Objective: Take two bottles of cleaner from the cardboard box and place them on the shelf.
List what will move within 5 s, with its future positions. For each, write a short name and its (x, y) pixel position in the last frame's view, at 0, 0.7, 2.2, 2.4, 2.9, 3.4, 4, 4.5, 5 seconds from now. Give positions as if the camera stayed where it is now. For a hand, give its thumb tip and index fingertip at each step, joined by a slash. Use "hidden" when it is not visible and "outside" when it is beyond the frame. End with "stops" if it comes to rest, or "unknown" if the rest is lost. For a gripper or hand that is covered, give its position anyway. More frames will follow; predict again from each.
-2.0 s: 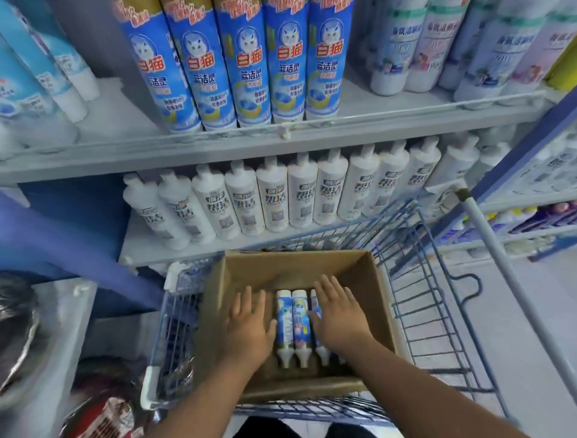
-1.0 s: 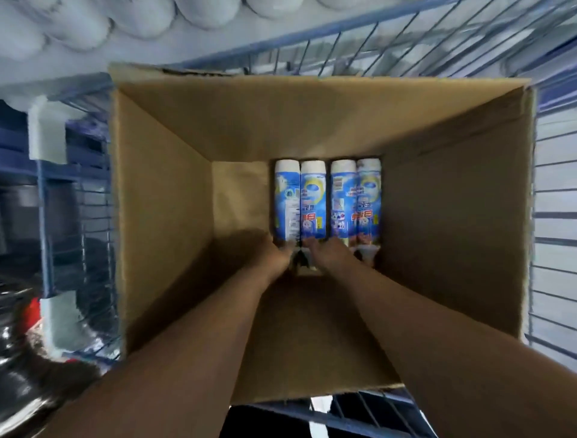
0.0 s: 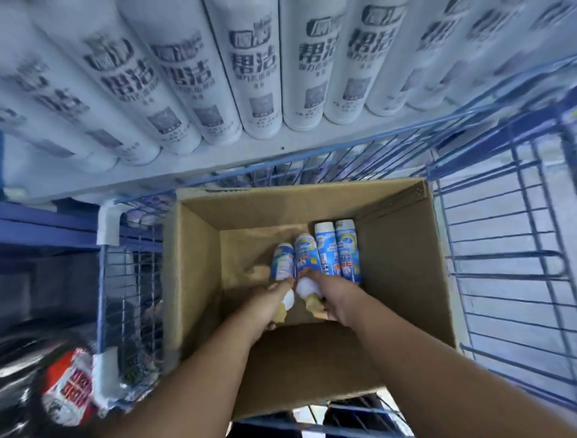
blue cleaner bottle with yellow cap: (283, 274) (294, 276) hidden hidden hidden hidden hidden hidden hidden
blue cleaner bottle with yellow cap: (308, 268) (341, 277) hidden hidden hidden hidden hidden hidden hidden
left hand: (291, 274)/(291, 294) (316, 305)/(302, 320) unknown
right hand: (301, 269)/(305, 282) (345, 301)/(333, 321) unknown

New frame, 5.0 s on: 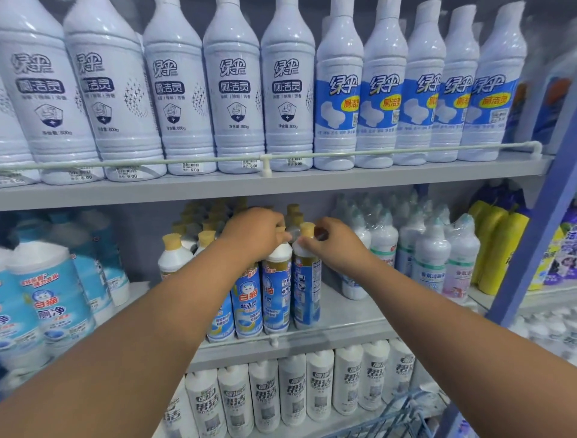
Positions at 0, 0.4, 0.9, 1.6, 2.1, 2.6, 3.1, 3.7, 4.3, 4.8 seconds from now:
left hand: (291, 234)/(283, 228) (284, 232)/(289, 223) (286, 235)/(287, 224) (287, 259)/(286, 224) (282, 264)/(278, 224) (282, 262)/(279, 216) (275, 301)/(270, 255) outside outside outside
right hand: (299, 237)/(310, 239) (302, 233)/(310, 221) (299, 232)/(304, 224) (295, 270)/(311, 251) (303, 280)/(306, 266) (303, 281)/(309, 273) (304, 324)/(319, 289) outside/(341, 427) outside outside

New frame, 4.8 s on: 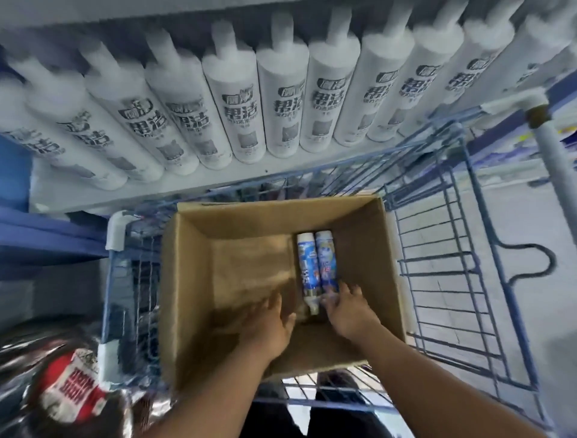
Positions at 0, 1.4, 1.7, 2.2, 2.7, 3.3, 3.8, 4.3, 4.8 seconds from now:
blue cleaner bottle with yellow cap: (309, 269) (298, 270) (281, 270) (266, 276) (273, 274) (249, 136) outside outside outside
blue cleaner bottle with yellow cap: (327, 266) (316, 264) (312, 266) (313, 276) (373, 272) (521, 90) outside outside outside
left hand: (294, 311)/(277, 291) (313, 289)/(301, 288) (292, 288)/(281, 291) (274, 285)/(265, 297) (271, 305)/(278, 311) unknown
right hand: (323, 296)/(335, 293) (304, 286)/(302, 288) (295, 284)/(297, 280) (313, 285)/(303, 292) (397, 297)/(359, 297) unknown

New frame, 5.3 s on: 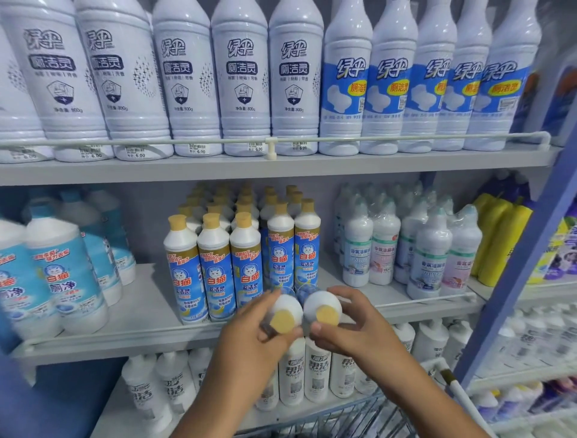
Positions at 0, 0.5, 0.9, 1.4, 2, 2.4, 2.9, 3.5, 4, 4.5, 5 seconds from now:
blue cleaner bottle with yellow cap: (284, 312) (280, 275) (278, 269) stops
blue cleaner bottle with yellow cap: (320, 308) (310, 271) (307, 263) stops
left hand: (305, 333)/(290, 293) (300, 241)/(278, 228) (277, 217)/(286, 208) (285, 218)/(288, 212) (282, 222)/(282, 212) (292, 223)/(278, 210) (290, 226)/(278, 213) (291, 223)/(271, 215) (158, 258)/(148, 253) (176, 252)/(160, 239) (186, 217)/(184, 219)
right hand: (310, 331)/(322, 294) (308, 228)/(314, 237) (308, 215)/(315, 212) (303, 219)/(304, 207) (301, 223)/(311, 223) (310, 223)/(308, 218) (308, 220)/(310, 214) (302, 223)/(312, 218) (324, 247)/(327, 242) (320, 205)/(316, 198) (304, 205)/(302, 209)

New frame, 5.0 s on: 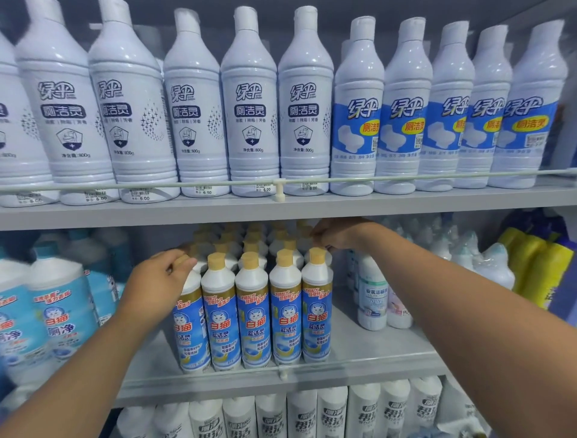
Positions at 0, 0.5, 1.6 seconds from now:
left hand: (190, 257)/(189, 258) (190, 256)/(191, 259) (204, 338)/(195, 320)
right hand: (315, 243)/(313, 246) (305, 240)/(308, 247) (305, 322)/(314, 300)

